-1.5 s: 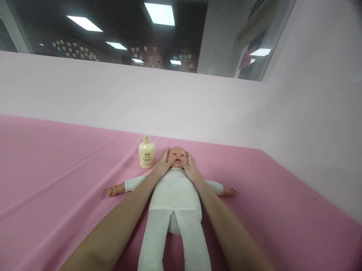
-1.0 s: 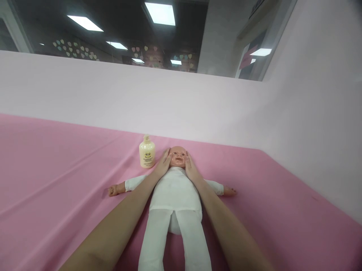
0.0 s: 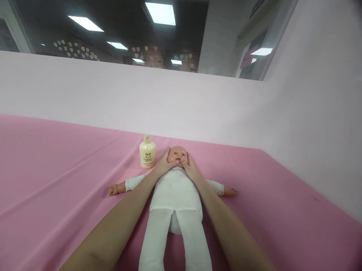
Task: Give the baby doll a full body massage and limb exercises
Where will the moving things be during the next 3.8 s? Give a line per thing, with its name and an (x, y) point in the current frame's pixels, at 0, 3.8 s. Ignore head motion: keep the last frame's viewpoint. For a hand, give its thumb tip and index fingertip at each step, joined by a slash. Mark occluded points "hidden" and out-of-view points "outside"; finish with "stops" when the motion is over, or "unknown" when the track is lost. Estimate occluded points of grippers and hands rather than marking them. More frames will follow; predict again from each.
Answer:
left hand: (178, 161)/(170, 147) (170, 165)/(170, 149)
right hand: (182, 158)/(186, 151) (184, 152)/(178, 151)

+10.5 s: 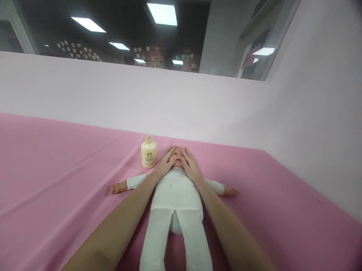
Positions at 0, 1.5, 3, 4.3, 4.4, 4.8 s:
left hand: (175, 158)/(176, 146) (174, 158)/(174, 145) (174, 156)/(176, 147) (176, 156)/(178, 149) (175, 154)/(178, 149) (146, 132)/(159, 137)

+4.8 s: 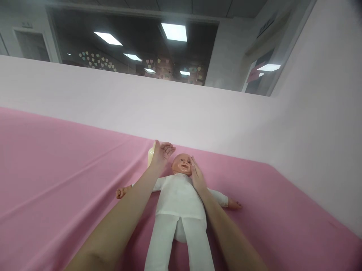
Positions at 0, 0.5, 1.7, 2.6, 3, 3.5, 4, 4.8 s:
left hand: (157, 140)/(168, 145) (156, 143)/(156, 143) (158, 143)/(161, 139) (158, 141)/(164, 140) (160, 142)/(167, 141) stops

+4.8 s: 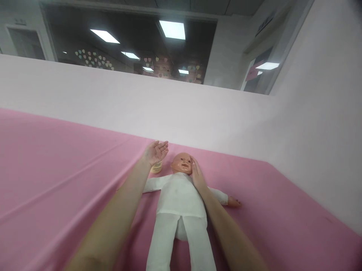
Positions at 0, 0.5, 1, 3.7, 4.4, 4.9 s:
baby doll in white outfit: (182, 195) (182, 195) (182, 195) (183, 218) (181, 211) (181, 218)
left hand: (161, 143)/(167, 141) (161, 143)/(167, 140) (159, 142)/(166, 140) (186, 189)/(185, 184) (181, 209)/(184, 190) (181, 229)/(199, 204)
right hand: (195, 163)/(192, 156) (194, 163)/(191, 156) (194, 163)/(192, 156) (178, 218)/(184, 195) (183, 203)/(193, 189) (176, 220)/(171, 197)

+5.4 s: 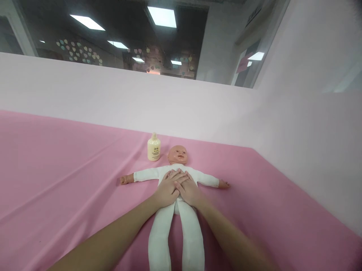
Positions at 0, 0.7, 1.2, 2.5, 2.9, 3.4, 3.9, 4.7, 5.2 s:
left hand: (178, 188)/(189, 177) (175, 177)/(178, 169) (175, 178)/(182, 176) (172, 179)/(180, 174) (171, 175)/(172, 167) (175, 177)/(181, 172) (162, 172)/(161, 167) (161, 171)/(161, 169) (167, 172)/(161, 183)
right hand: (175, 182)/(171, 172) (174, 185)/(180, 173) (172, 195)/(167, 200) (181, 178)/(187, 169) (179, 184)/(187, 174) (179, 181)/(172, 182) (196, 174)/(199, 170) (149, 225)/(143, 228) (196, 177)/(196, 183)

